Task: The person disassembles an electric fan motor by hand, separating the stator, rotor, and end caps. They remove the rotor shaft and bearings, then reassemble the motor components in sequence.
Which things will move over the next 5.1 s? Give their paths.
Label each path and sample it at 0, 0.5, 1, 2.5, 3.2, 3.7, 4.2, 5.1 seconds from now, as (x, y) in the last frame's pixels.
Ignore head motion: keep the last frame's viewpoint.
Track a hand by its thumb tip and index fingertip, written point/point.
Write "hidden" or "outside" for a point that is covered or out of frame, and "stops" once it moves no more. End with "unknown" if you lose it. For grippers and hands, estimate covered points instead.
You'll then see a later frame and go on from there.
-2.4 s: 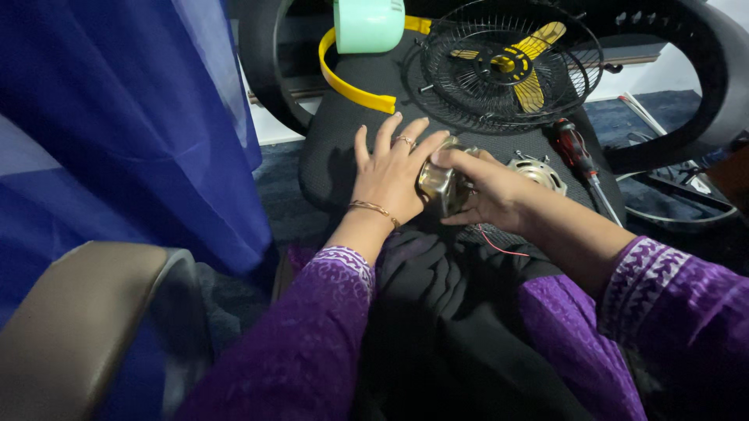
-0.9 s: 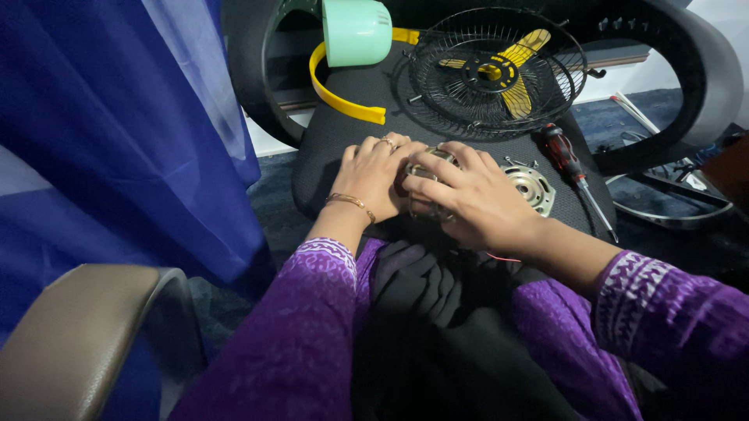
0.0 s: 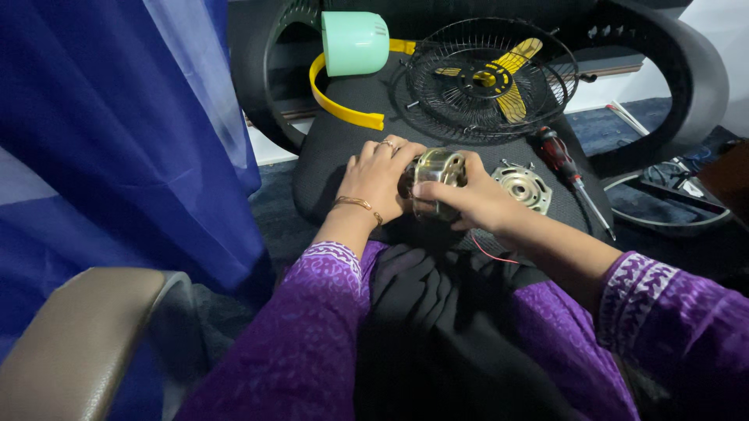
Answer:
deep brass-colored motor housing: (439, 182) (438, 182) (439, 181) (438, 184) (447, 168) (448, 176) (508, 140) (491, 133)
copper-wound stator: (408, 181) (407, 180) (407, 179) (411, 179) (411, 173) (414, 175) (386, 156) (422, 189)
silver rotor with shaft: hidden hidden hidden hidden hidden hidden (383, 146) (410, 151)
left hand: (412, 195)/(422, 150) (411, 196)/(423, 149) (412, 197)/(420, 149) (416, 194)/(421, 153) (419, 185)/(415, 149) (414, 182)/(422, 151) (401, 164)/(380, 128) (421, 148)/(418, 153)
right hand: (420, 189)/(448, 162) (422, 190)/(449, 163) (418, 195)/(447, 154) (443, 214)/(418, 174) (427, 177)/(455, 152) (435, 215)/(452, 141) (490, 180)/(522, 105) (472, 170)/(516, 96)

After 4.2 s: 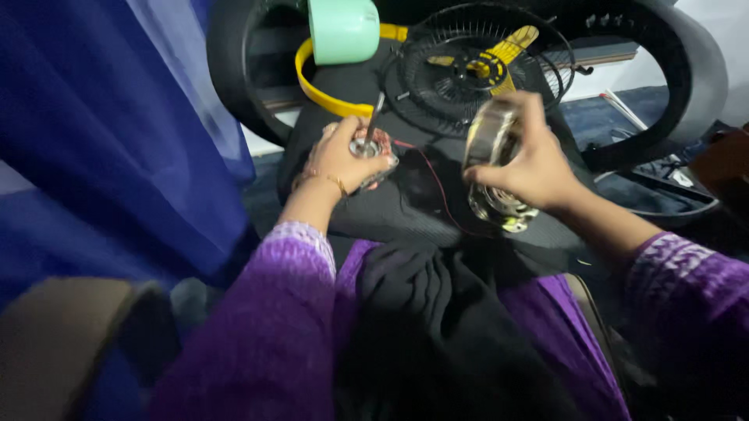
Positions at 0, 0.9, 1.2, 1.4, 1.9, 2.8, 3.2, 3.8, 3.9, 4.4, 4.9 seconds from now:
deep brass-colored motor housing: (493, 140) (477, 133) (483, 137) (494, 134) (496, 175) (472, 167) (491, 167) stops
copper-wound stator: (372, 158) (410, 190) (411, 185) (407, 185) stops
silver rotor with shaft: (369, 147) (396, 152) (391, 151) (385, 155) (382, 155) (389, 157) (400, 177) (403, 181) stops
left hand: (388, 165)/(366, 130) (407, 149)/(404, 153) (399, 150)/(396, 153) (391, 148)/(389, 154) (390, 150)/(386, 159) (399, 153)/(390, 159) (421, 175)/(408, 164) (424, 199)/(397, 162) stops
right hand: (475, 180)/(505, 105) (459, 170)/(499, 96) (467, 164)/(507, 100) (481, 156)/(511, 111) (494, 164)/(510, 144) (448, 178)/(455, 148) (413, 210)/(414, 172) (429, 212)/(418, 170) (426, 211)/(415, 174) stops

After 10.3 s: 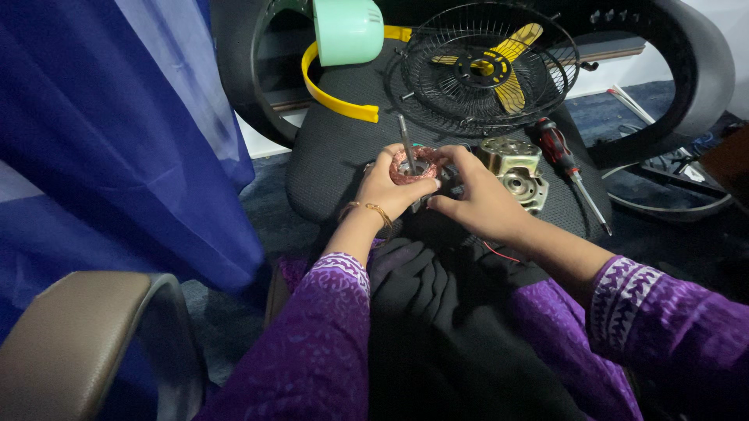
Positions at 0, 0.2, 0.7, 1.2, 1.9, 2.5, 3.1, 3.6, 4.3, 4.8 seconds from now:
copper-wound stator: (418, 170) (417, 169) (417, 171) (417, 171) (419, 171) (429, 146) (411, 167) stops
silver rotor with shaft: (412, 168) (411, 168) (411, 169) (411, 169) (412, 170) (416, 148) (423, 168) (423, 166) (426, 168) (423, 174)
left hand: (436, 185)/(410, 147) (434, 185)/(410, 149) (435, 186)/(410, 150) (434, 186)/(409, 150) (436, 187)/(409, 153) (416, 127)/(426, 137) (382, 143)/(419, 160) (381, 144)/(418, 166) (379, 143)/(407, 158) (376, 142)/(411, 159)
right hand: (431, 204)/(436, 152) (432, 205)/(436, 155) (432, 206)/(437, 153) (431, 207)/(435, 156) (438, 199)/(439, 154) (440, 147)/(458, 107) (429, 183)/(434, 144) (421, 178)/(423, 169) (434, 165)/(430, 166) (429, 179)/(426, 170)

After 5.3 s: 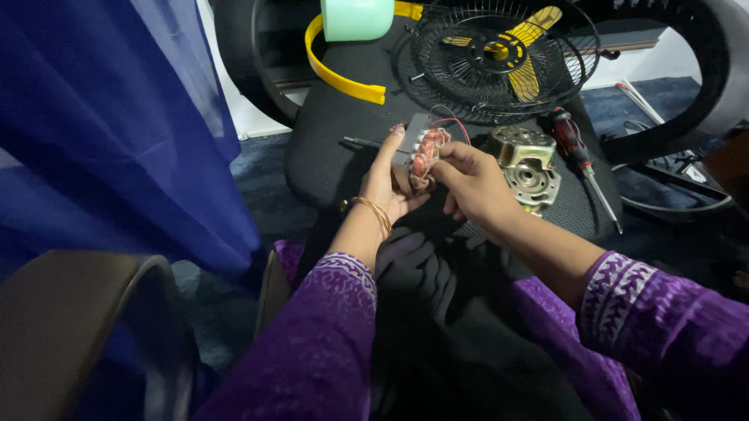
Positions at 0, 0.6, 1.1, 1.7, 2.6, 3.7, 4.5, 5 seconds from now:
deep brass-colored motor housing: (523, 144) (523, 144) (523, 144) (523, 144) (523, 144) (523, 144) (535, 154) (524, 156)
copper-wound stator: (423, 153) (406, 141) (402, 144) (392, 141) (405, 140) (421, 136) (412, 140) (412, 140)
silver rotor with shaft: (434, 158) (449, 153) (514, 139) (473, 156) (467, 160) (461, 165) hidden hidden
left hand: (394, 132)/(417, 150) (377, 122)/(417, 132) (363, 130)/(408, 138) (349, 136)/(410, 148) (380, 128)/(415, 145) (430, 159)/(410, 98) (513, 193)/(513, 129) (509, 195)/(507, 136)
right hand: (433, 166)/(426, 161) (473, 155)/(474, 157) (549, 130)/(536, 137) (486, 163)/(483, 164) (470, 157)/(470, 157) (486, 161)/(503, 140) (551, 155)/(562, 127) (516, 174)/(527, 140)

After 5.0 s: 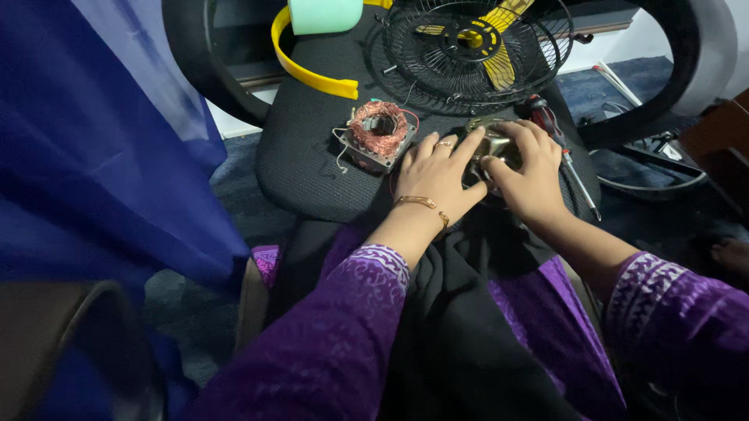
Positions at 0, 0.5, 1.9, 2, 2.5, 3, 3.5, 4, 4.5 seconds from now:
deep brass-colored motor housing: (494, 147) (491, 144) (492, 155) (491, 155) (483, 158) (479, 157) (473, 155) (465, 155) (456, 132)
copper-wound stator: (377, 134) (377, 134) (377, 134) (377, 134) (377, 134) (377, 134) (377, 134) (387, 117) (369, 128)
left hand: (484, 186)/(479, 127) (467, 190)/(462, 154) (478, 154)/(476, 123) (481, 160)/(473, 127) (483, 189)/(470, 133) (478, 192)/(468, 129) (473, 188)/(459, 114) (409, 124)/(395, 88) (395, 149)/(347, 106)
right hand: (490, 165)/(500, 130) (482, 170)/(505, 127) (487, 168)/(496, 136) (490, 164)/(493, 141) (493, 165)/(494, 142) (490, 164)/(491, 142) (493, 165)/(494, 139) (495, 147)/(489, 136) (428, 192)/(433, 157)

